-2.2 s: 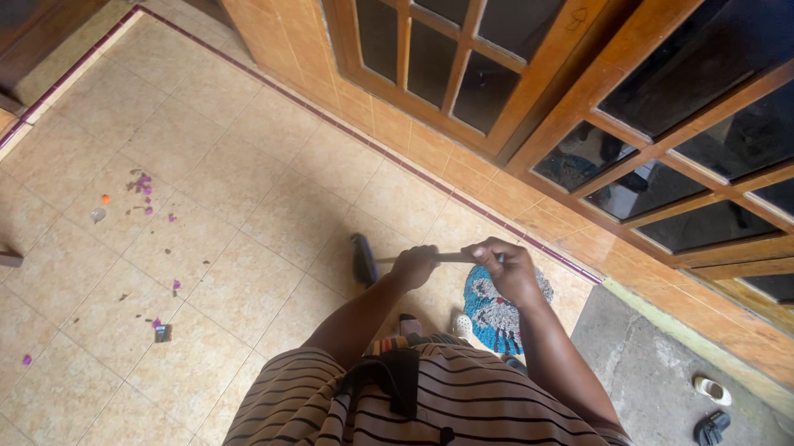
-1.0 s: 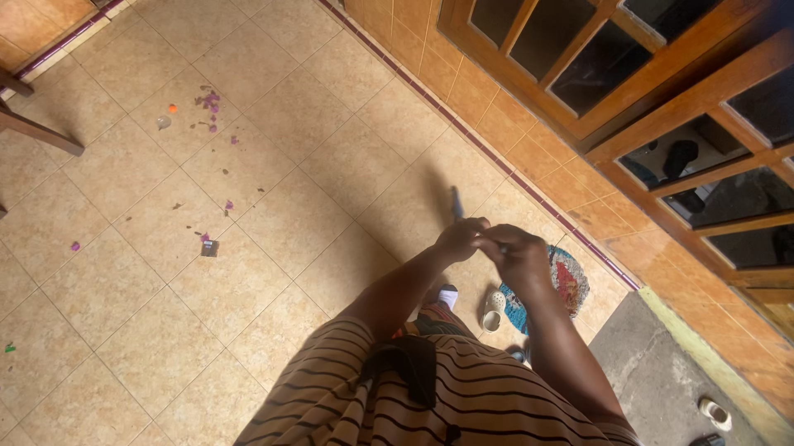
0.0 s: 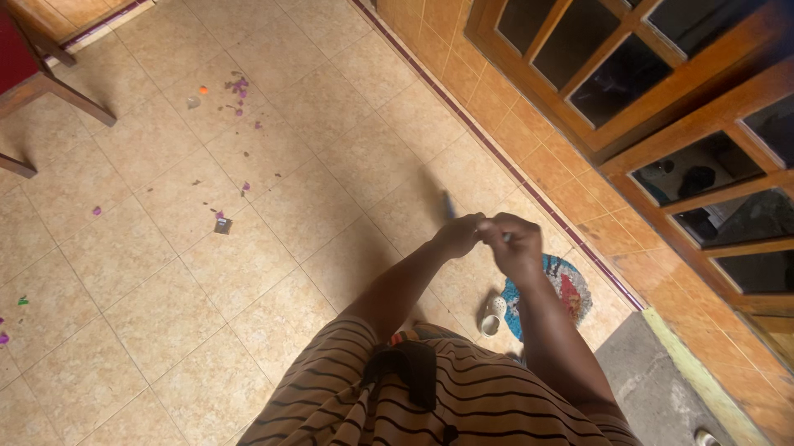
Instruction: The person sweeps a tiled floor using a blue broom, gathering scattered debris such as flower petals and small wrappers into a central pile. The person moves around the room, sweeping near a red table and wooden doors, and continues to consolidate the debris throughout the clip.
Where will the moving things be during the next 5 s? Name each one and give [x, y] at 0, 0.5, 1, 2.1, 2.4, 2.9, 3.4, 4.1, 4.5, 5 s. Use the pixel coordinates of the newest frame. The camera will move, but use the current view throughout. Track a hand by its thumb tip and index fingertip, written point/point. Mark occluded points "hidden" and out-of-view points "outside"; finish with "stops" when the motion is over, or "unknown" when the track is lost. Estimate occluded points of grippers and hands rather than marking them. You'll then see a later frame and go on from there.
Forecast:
blue broom: [449, 208] [402, 255] [364, 256] [318, 280] [308, 314] [212, 348] [268, 267] [178, 279] [201, 272] [169, 250]
left hand: [484, 231]/[482, 234] [443, 262]/[445, 258] [443, 246]/[440, 244] [371, 286]/[375, 282] [353, 312]/[355, 307] [306, 305]/[303, 304] [313, 274]/[314, 272] [272, 256]/[273, 256] [264, 264]/[263, 258] [266, 218]/[268, 220]
right hand: [481, 225]/[476, 227] [463, 246]/[458, 252] [474, 243]/[473, 253] [332, 316]/[333, 316] [325, 329]/[327, 330] [313, 300]/[310, 309] [279, 296]/[279, 297] [244, 270]/[245, 273] [230, 262]/[233, 265] [256, 205]/[255, 215]

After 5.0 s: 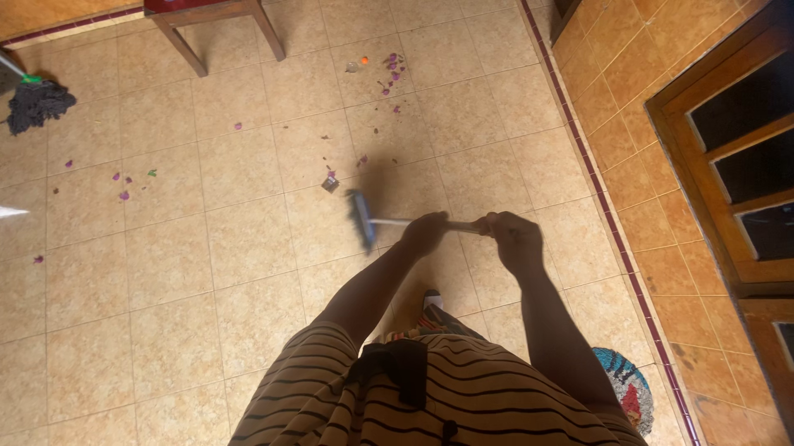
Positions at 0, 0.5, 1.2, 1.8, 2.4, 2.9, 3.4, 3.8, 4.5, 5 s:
blue broom: [367, 221] [405, 209] [406, 166] [370, 176] [387, 94] [369, 105] [314, 130] [367, 44] [322, 110] [421, 20]
small square silver wrapper: [330, 185] [330, 185] [330, 185] [330, 185] [330, 185] [330, 185] [300, 142] stops
left hand: [445, 223]/[444, 224] [441, 222]/[441, 220] [457, 176]/[452, 179] [420, 178]/[416, 177] [443, 105]/[439, 103] [403, 118]/[401, 116] [385, 113]/[382, 112] [412, 62]/[412, 62] [384, 98]/[381, 100] [444, 46]/[440, 48]
right hand: [487, 219]/[478, 227] [453, 206]/[450, 213] [476, 157]/[471, 167] [445, 144]/[439, 156] [453, 23]/[448, 24] [398, 65]/[397, 76] [400, 46]/[395, 60] [397, 12]/[406, 26] [407, 33]/[403, 47] outside/[439, 7]

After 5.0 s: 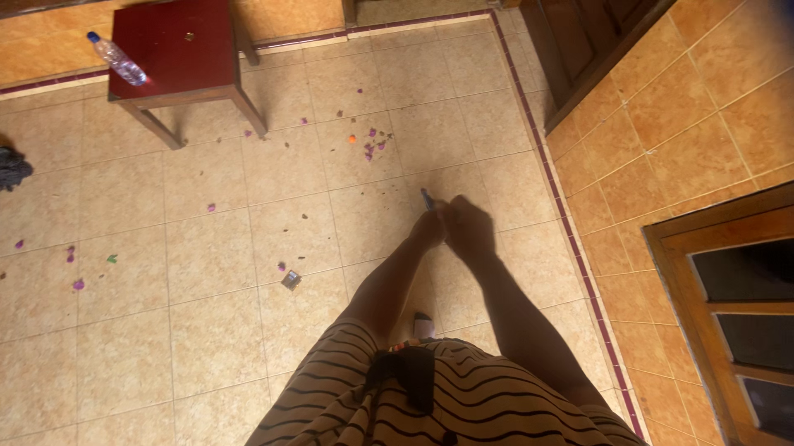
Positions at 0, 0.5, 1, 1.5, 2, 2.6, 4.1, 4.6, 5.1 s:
blue broom: [429, 202] [340, 275] [399, 209] [385, 228] [378, 221] [376, 199] [353, 155] [367, 133] [392, 168]
left hand: [453, 217]/[449, 215] [411, 245]/[408, 240] [453, 204]/[446, 200] [425, 225]/[424, 218] [440, 204]/[434, 198] [421, 194]/[420, 184] [388, 160]/[385, 158] [407, 138]/[407, 134] [400, 145]/[401, 140]
right hand: [441, 202]/[449, 212] [445, 200]/[439, 215] [468, 172]/[466, 188] [425, 194]/[428, 207] [453, 160]/[453, 179] [420, 161]/[421, 176] [368, 119]/[376, 133] [381, 85]/[393, 102] [381, 113]/[394, 126]

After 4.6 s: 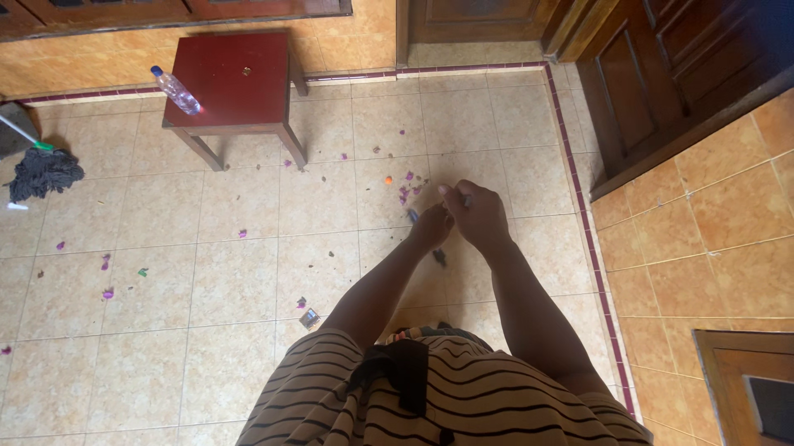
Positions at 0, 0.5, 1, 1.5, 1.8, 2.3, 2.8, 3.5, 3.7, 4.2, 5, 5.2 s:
blue broom: [414, 218] [435, 249] [359, 269] [419, 203] [436, 193] [333, 271] [444, 206] [343, 279] [396, 239] [414, 239] [449, 149] [412, 160]
cluster of purple petals: [408, 188] [408, 188] [408, 188] [408, 188] [408, 188] [408, 188] [408, 188] [408, 188] [408, 188] [408, 188] [408, 188] [402, 167]
left hand: [452, 217]/[451, 211] [442, 221]/[443, 214] [422, 238]/[417, 233] [459, 203]/[456, 194] [451, 206]/[451, 202] [406, 241]/[402, 238] [459, 216]/[458, 211] [425, 244]/[420, 238] [449, 222]/[445, 217] [453, 232]/[449, 229] [467, 168]/[467, 162] [444, 169]/[443, 164]
right hand: [442, 189]/[451, 204] [432, 202]/[444, 215] [437, 198]/[436, 212] [463, 169]/[472, 182] [440, 195]/[455, 201] [443, 204]/[439, 216] [457, 196]/[464, 209] [476, 198]/[469, 212] [493, 185]/[488, 200] [476, 204]/[476, 219] [482, 129]/[480, 143] [459, 125]/[457, 139]

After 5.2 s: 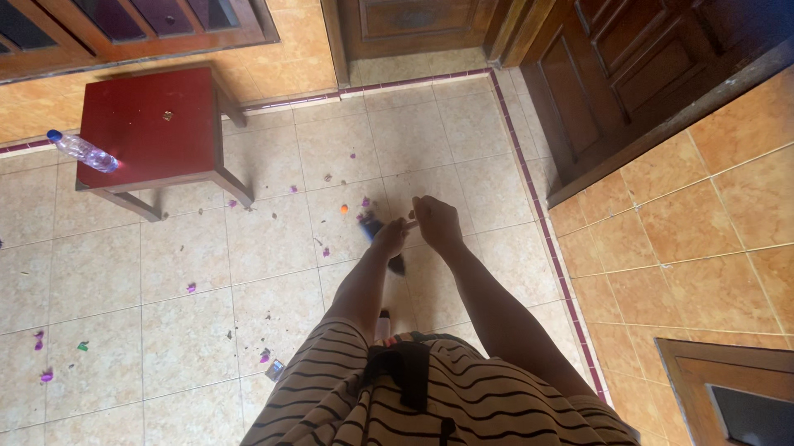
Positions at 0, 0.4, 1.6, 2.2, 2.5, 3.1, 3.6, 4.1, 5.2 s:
blue broom: [373, 230] [298, 284] [301, 234] [402, 169] [351, 207] [348, 174] [414, 180] [348, 210] [393, 219]
cluster of purple petals: [367, 216] [330, 236] [277, 240] [290, 208] stops
left hand: [408, 229]/[407, 223] [379, 247]/[378, 242] [384, 205]/[382, 200] [427, 181]/[424, 178] [403, 201]/[399, 198] [407, 165]/[402, 162] [421, 163]/[418, 156] [413, 174]/[404, 170] [405, 184]/[398, 176]
right hand: [416, 200]/[416, 213] [417, 192]/[411, 204] [418, 143]/[415, 156] [420, 143]/[426, 154] [421, 145]/[421, 159] [423, 90]/[428, 104] [414, 112]/[421, 120] [434, 88]/[429, 98] [388, 131]/[392, 140]

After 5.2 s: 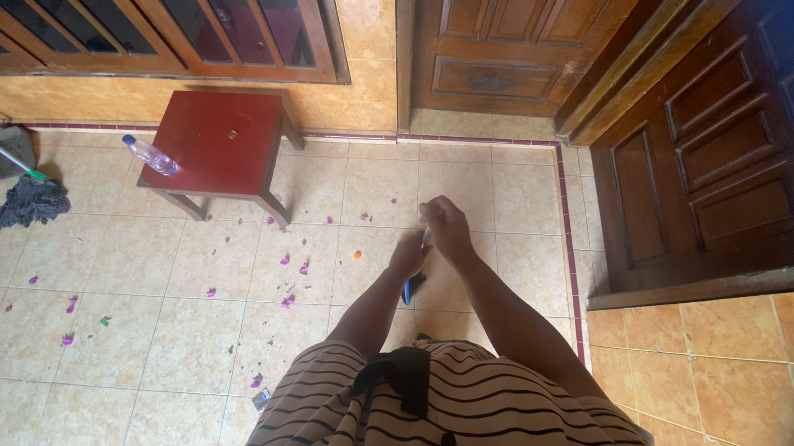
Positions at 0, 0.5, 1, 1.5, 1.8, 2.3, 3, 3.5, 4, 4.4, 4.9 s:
blue broom: [408, 286] [431, 201] [399, 238] [367, 269] [458, 237] [421, 239] [392, 253] [390, 238] [421, 231] [329, 288] [407, 200]
orange bottle cap: [357, 254] [357, 254] [357, 254] [300, 288] stops
left hand: [431, 246]/[426, 235] [457, 222]/[454, 218] [427, 236]/[422, 233] [441, 241]/[435, 235] [470, 227]/[468, 224] [460, 236]/[456, 225] [445, 245]/[442, 239] [453, 228]/[449, 223] [454, 222]/[450, 213] [418, 251]/[414, 248] [443, 206]/[443, 198]
right hand: [423, 207]/[425, 215] [431, 202]/[433, 205] [428, 204]/[425, 203] [479, 185]/[471, 182] [466, 189]/[463, 183] [472, 189]/[467, 186] [475, 195]/[470, 190] [495, 177]/[489, 172] [469, 186]/[465, 180] [468, 196]/[462, 193] [459, 161]/[456, 153]

